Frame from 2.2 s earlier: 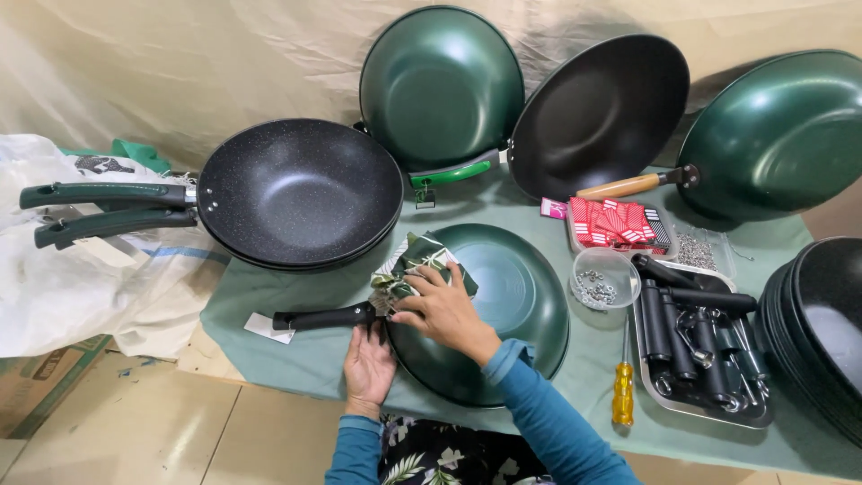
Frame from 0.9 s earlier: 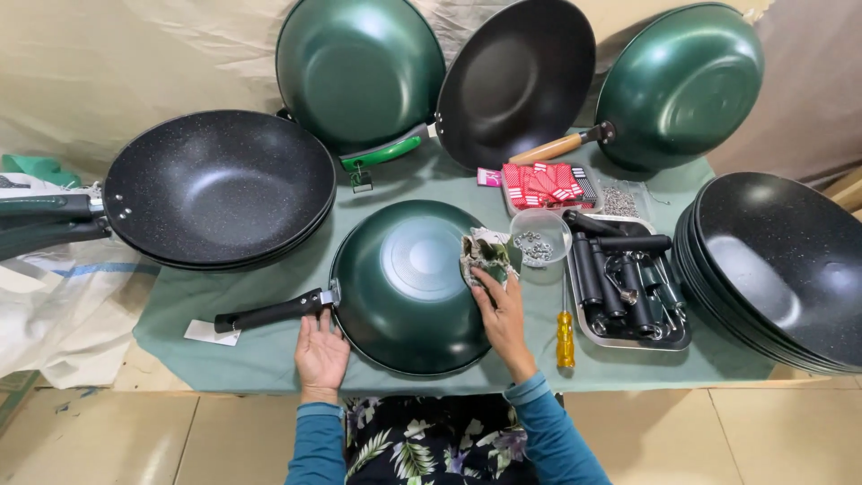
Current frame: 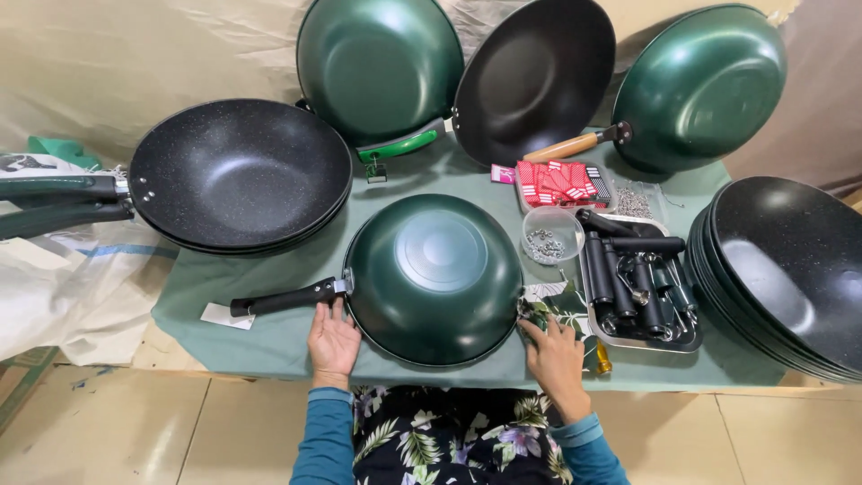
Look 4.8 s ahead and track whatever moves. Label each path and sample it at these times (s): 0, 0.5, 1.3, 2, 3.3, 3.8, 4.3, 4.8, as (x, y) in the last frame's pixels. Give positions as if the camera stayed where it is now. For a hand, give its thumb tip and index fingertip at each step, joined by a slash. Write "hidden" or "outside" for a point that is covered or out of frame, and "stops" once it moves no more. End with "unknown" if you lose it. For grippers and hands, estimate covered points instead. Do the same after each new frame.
green wok with dark handle: (432, 279) (437, 290) (411, 302) (445, 237) (439, 310) (440, 312) (420, 242) (298, 155)
leaf-patterned cloth: (555, 313) (552, 313) (535, 322) stops
left hand: (320, 307)/(328, 296) (324, 320)/(334, 315) (269, 324)/(307, 323) (292, 279)/(330, 261) (316, 314)/(309, 309) (308, 325)/(304, 312) (239, 292)/(231, 268) (207, 251)/(151, 233)
right hand: (530, 345)/(525, 319) (527, 329)/(527, 312) (479, 229)/(476, 232) (552, 163)/(538, 189) (534, 294)/(534, 277) (514, 363)/(509, 344) (496, 298)/(488, 277) (362, 201)/(363, 190)

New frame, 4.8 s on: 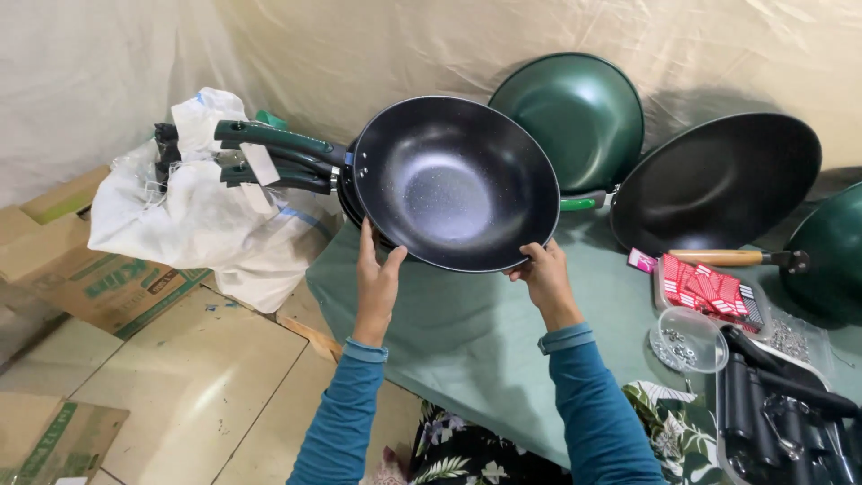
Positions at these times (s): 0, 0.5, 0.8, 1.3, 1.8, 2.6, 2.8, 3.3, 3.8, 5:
green wok with dark handle: (455, 185) (436, 178) (428, 188) (423, 190) (412, 187) (382, 169) stops
left hand: (407, 241)/(368, 210) (399, 221)/(358, 206) (404, 231)/(357, 214) (407, 238)/(361, 220) (410, 231)/(360, 215) (660, 353)/(659, 323) (796, 418)/(810, 400) outside outside outside
right hand: (525, 246)/(527, 237) (501, 222)/(503, 215) (497, 222)/(499, 216) (499, 219)/(512, 200) (499, 217)/(510, 207) (785, 388)/(778, 369) outside outside outside outside

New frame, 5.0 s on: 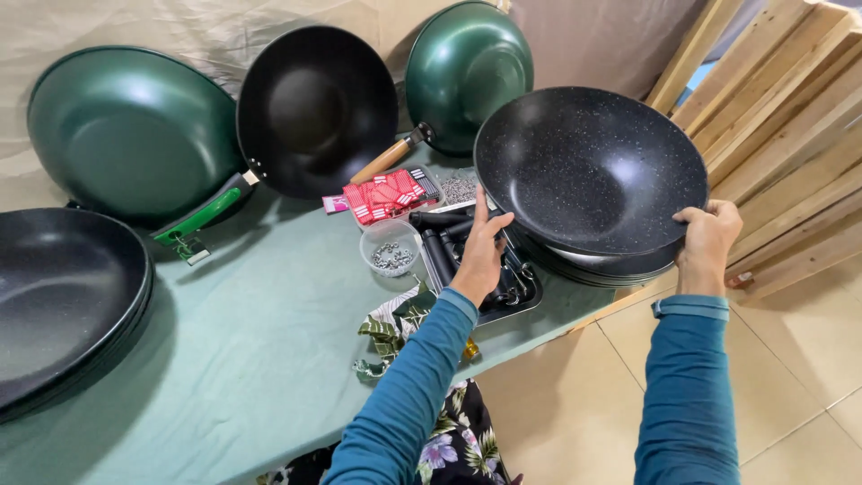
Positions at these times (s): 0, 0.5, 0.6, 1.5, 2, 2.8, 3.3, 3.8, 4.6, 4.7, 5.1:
green wok without handle: (590, 171) (448, 202) (418, 216) (312, 268) (197, 334) (200, 355) (238, 328) (255, 316) (241, 297) stops
left hand: (508, 220)/(484, 181) (371, 290)/(344, 258) (341, 311)/(319, 280) (353, 372)/(364, 355) (349, 393)/(347, 364) (245, 440)/(235, 411) (174, 412)/(196, 403) (169, 381)/(182, 376) (254, 366)/(265, 372) stops
right hand: (685, 217)/(699, 206) (550, 216)/(564, 202) (520, 221)/(532, 208) (331, 228)/(286, 193) (145, 386)/(96, 365) (178, 462)/(147, 451) (369, 327)/(357, 329) (346, 334)/(335, 344) (353, 354)/(357, 328) (365, 364)/(363, 336) (392, 364)/(377, 340)

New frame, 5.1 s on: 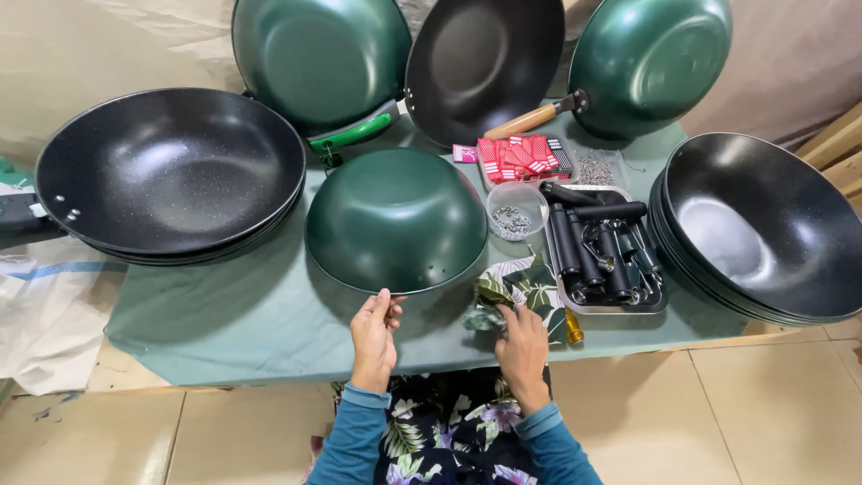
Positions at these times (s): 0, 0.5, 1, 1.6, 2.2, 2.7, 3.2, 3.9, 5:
leaf-patterned cloth: (515, 299) (491, 301) (489, 298) (412, 319) (415, 323) (428, 316) (406, 323) stops
green wok without handle: (396, 221) (393, 221) (392, 222) (387, 229) (388, 235) (381, 239) stops
left hand: (383, 289)/(391, 297) (376, 287)/(382, 296) (376, 287)/(383, 297) (363, 298)/(369, 306) (370, 312)/(367, 305) (427, 323)/(424, 301) (548, 311)/(561, 300) (581, 282)/(591, 259) (393, 249)/(389, 213)
right hand: (504, 332)/(499, 305) (502, 315)/(525, 293) (471, 326)/(497, 312) (403, 330)/(414, 306) (407, 337)/(419, 312) (437, 334)/(441, 311) (589, 302)/(587, 290) (593, 265)/(597, 257) (409, 228)/(405, 221)

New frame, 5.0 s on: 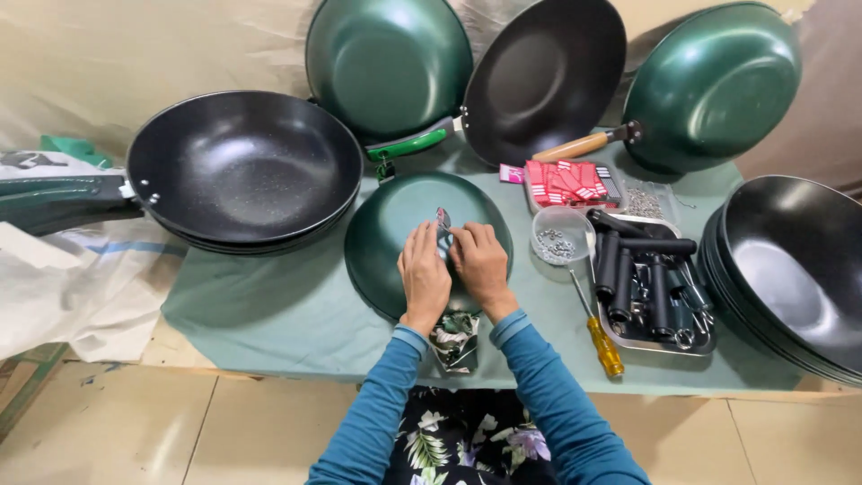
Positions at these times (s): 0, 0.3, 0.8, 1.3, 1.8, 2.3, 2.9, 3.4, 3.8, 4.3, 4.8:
metal handle bracket: (443, 229) (426, 219) (417, 220) stops
few small screws: hidden hidden hidden hidden hidden hidden hidden hidden (547, 237) (547, 245) (532, 321)
left hand: (437, 256)/(438, 221) (422, 252)/(428, 218) (420, 247)/(414, 218) (525, 253)/(540, 238) (532, 258)/(538, 246) (538, 254)/(538, 218) (535, 256)/(537, 220) (535, 254)/(537, 235) (531, 250)/(536, 239) (538, 257)/(546, 247) (527, 328)/(534, 318)
right hand: (456, 237)/(453, 230) (431, 235)/(428, 230) (421, 241)/(421, 216) (539, 241)/(537, 228) (557, 248)/(549, 233) (535, 259)/(533, 237) (537, 249)/(536, 247) (536, 250)/(536, 247) (551, 239)/(549, 230) (554, 245)/(555, 238) (537, 329)/(532, 320)

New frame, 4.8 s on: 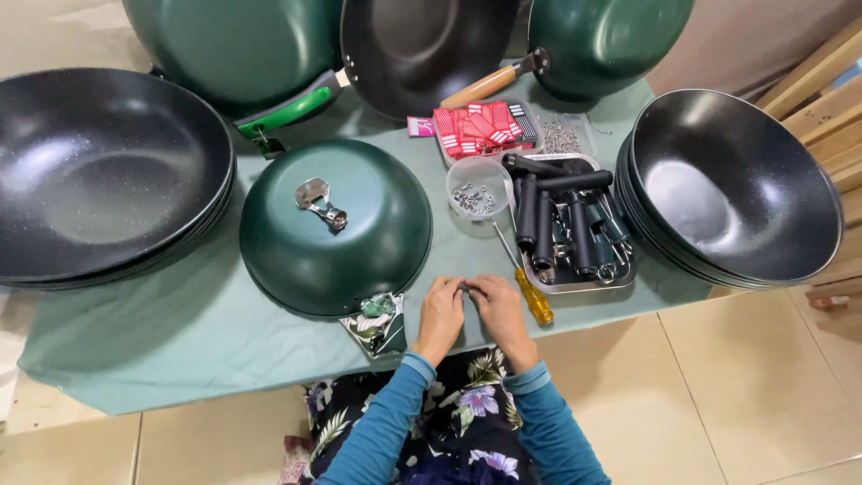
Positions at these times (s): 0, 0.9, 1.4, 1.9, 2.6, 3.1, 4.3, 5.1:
few small screws: (463, 284) (474, 293) (474, 296) (466, 296) (466, 289) (470, 260) hidden (459, 271)
left hand: (460, 293)/(465, 280) (461, 298)/(470, 286) (449, 294)/(458, 281) (458, 297)/(459, 284) (465, 293)/(462, 289) (470, 265)/(472, 258) (462, 201)/(463, 193) (457, 277)/(458, 267)
right hand: (470, 290)/(464, 282) (471, 301)/(478, 279) (500, 295)/(496, 280) (471, 300)/(473, 283) (474, 291)/(470, 284) (485, 238)/(481, 232) (473, 183)/(474, 186) (463, 275)/(457, 267)

